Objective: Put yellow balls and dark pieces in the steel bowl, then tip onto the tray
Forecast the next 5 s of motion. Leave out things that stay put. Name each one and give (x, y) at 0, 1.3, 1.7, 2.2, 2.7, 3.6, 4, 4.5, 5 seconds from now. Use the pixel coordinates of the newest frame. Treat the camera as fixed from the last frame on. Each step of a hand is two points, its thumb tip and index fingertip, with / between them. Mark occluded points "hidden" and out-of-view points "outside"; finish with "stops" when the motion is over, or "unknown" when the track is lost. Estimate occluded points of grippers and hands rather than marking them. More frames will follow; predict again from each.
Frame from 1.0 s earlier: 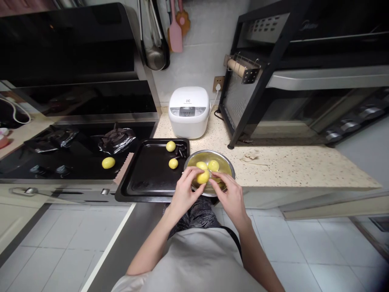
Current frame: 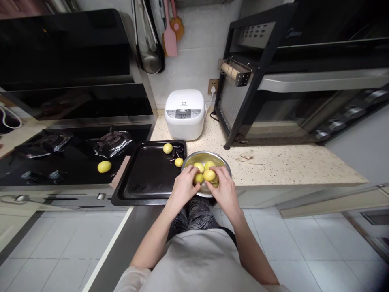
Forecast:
yellow ball: (167, 148) (167, 148) (167, 148) (167, 148) (168, 148) (202, 173) (208, 186) stops
left hand: (197, 183)/(201, 176) (199, 170)/(203, 164) (200, 172)/(203, 164) (197, 169)/(202, 164) (167, 153)/(170, 147) (205, 181)/(206, 170) (210, 188)/(210, 184) (177, 166)/(183, 161) (183, 165)/(184, 160)
right hand: (209, 180)/(207, 171) (207, 176)/(201, 167) (208, 175)/(204, 167) (207, 176)/(204, 168) (213, 172)/(211, 167) (219, 177)/(215, 176) (219, 177)/(215, 177) (220, 178)/(215, 177) (221, 177)/(215, 174)

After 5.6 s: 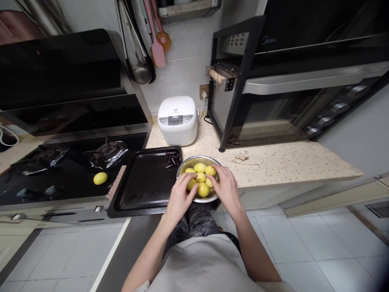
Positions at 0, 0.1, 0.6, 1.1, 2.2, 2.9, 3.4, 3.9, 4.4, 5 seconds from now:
left hand: (198, 184)/(200, 178) (198, 188)/(201, 182) (200, 193)/(206, 184) (199, 192)/(204, 182) (155, 166)/(160, 157) (164, 161)/(168, 160) (191, 175)/(193, 176) (188, 178)/(194, 178) (173, 169)/(182, 165) (169, 163)/(173, 162)
right hand: (210, 173)/(208, 166) (210, 173)/(208, 166) (212, 173)/(205, 165) (210, 172)/(209, 170) (209, 182)/(204, 182) (213, 183)/(208, 182) stops

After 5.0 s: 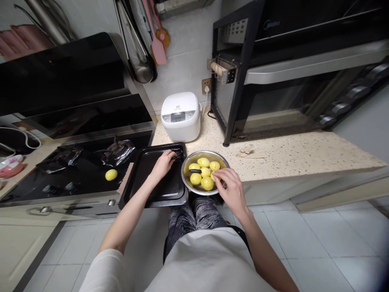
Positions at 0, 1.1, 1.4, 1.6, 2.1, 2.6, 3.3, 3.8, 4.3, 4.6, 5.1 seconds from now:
dark oblong piece: hidden (199, 159) (200, 163) (200, 164) (186, 167) stops
dark oblong piece: hidden hidden hidden hidden hidden hidden (195, 179) (211, 168) (206, 170) (194, 173) (195, 166)
left hand: (174, 159)/(177, 159) (197, 192)/(201, 184) (195, 192)/(200, 185) (190, 189)/(195, 182) (169, 169)/(173, 163) (171, 164)/(173, 163) (192, 185)/(194, 177) (138, 187)/(144, 175) (132, 194)/(139, 177) (121, 200)/(128, 181) (146, 181)/(152, 170)
right hand: (216, 176)/(212, 177) (204, 162)/(199, 159) (205, 165)/(200, 164) (205, 167)/(201, 166) (209, 167)/(207, 166) (213, 173)/(210, 172) (201, 181)/(195, 179) (213, 169)/(214, 167) (208, 171)/(208, 169) (198, 173)/(197, 172) (199, 163)/(195, 164)

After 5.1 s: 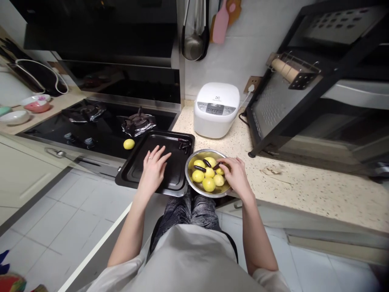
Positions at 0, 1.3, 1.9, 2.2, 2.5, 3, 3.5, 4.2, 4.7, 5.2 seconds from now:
dark oblong piece: hidden hidden (202, 172) (209, 179) (216, 173) stops
dark oblong piece: hidden hidden hidden hidden hidden hidden hidden (197, 161) (204, 177) (203, 178)
left hand: (164, 163)/(171, 154) (183, 149)/(184, 148) (199, 174)/(201, 173) (204, 182)/(208, 177) (198, 178)/(203, 173) (193, 174)/(196, 169) (179, 149)/(181, 145) (193, 163)/(195, 162) (203, 180)/(205, 179) (181, 154)/(186, 153)
right hand: (222, 164)/(216, 164) (223, 176)/(219, 173) (216, 182)/(210, 172) (220, 182)/(215, 181) (225, 175)/(221, 175) (224, 175)/(222, 175) (226, 179)/(224, 180) (230, 182)/(227, 181) stops

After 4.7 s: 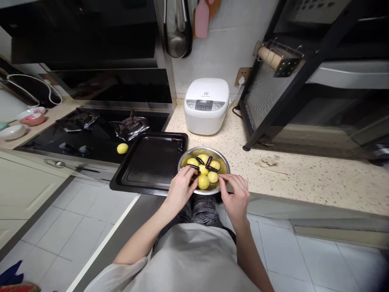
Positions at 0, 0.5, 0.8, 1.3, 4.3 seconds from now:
left hand: (197, 178)/(198, 177) (174, 153)/(179, 152) (176, 152)/(182, 151) (178, 152)/(181, 152) outside/(133, 291)
right hand: (221, 178)/(218, 178) (221, 179)/(219, 179) (222, 179)/(219, 179) (220, 180)/(216, 180) (181, 148)/(178, 141)

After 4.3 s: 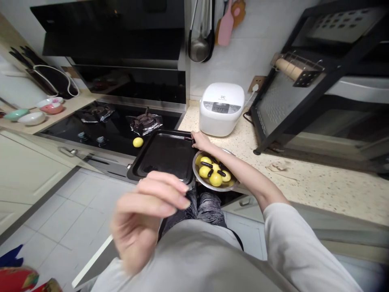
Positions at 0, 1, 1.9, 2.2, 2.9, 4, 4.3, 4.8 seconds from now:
dark oblong piece: (193, 140) (212, 160) (213, 162) (213, 162) (213, 162) (213, 162) hidden hidden
dark oblong piece: hidden hidden hidden (192, 139) (219, 169) stops
left hand: (145, 291)/(153, 273) (195, 174)/(200, 172) (186, 141)/(189, 139) (190, 141)/(191, 140) (217, 171)/(220, 168) (204, 176)/(208, 166) (214, 182)/(221, 163) (212, 177)/(221, 165)
right hand: (193, 147)/(190, 140) (214, 163)/(212, 164) (239, 180)/(236, 181) (239, 180)/(236, 181) (237, 181)/(233, 182) (234, 181)/(231, 180) (222, 175)/(225, 158) (222, 176)/(218, 163)

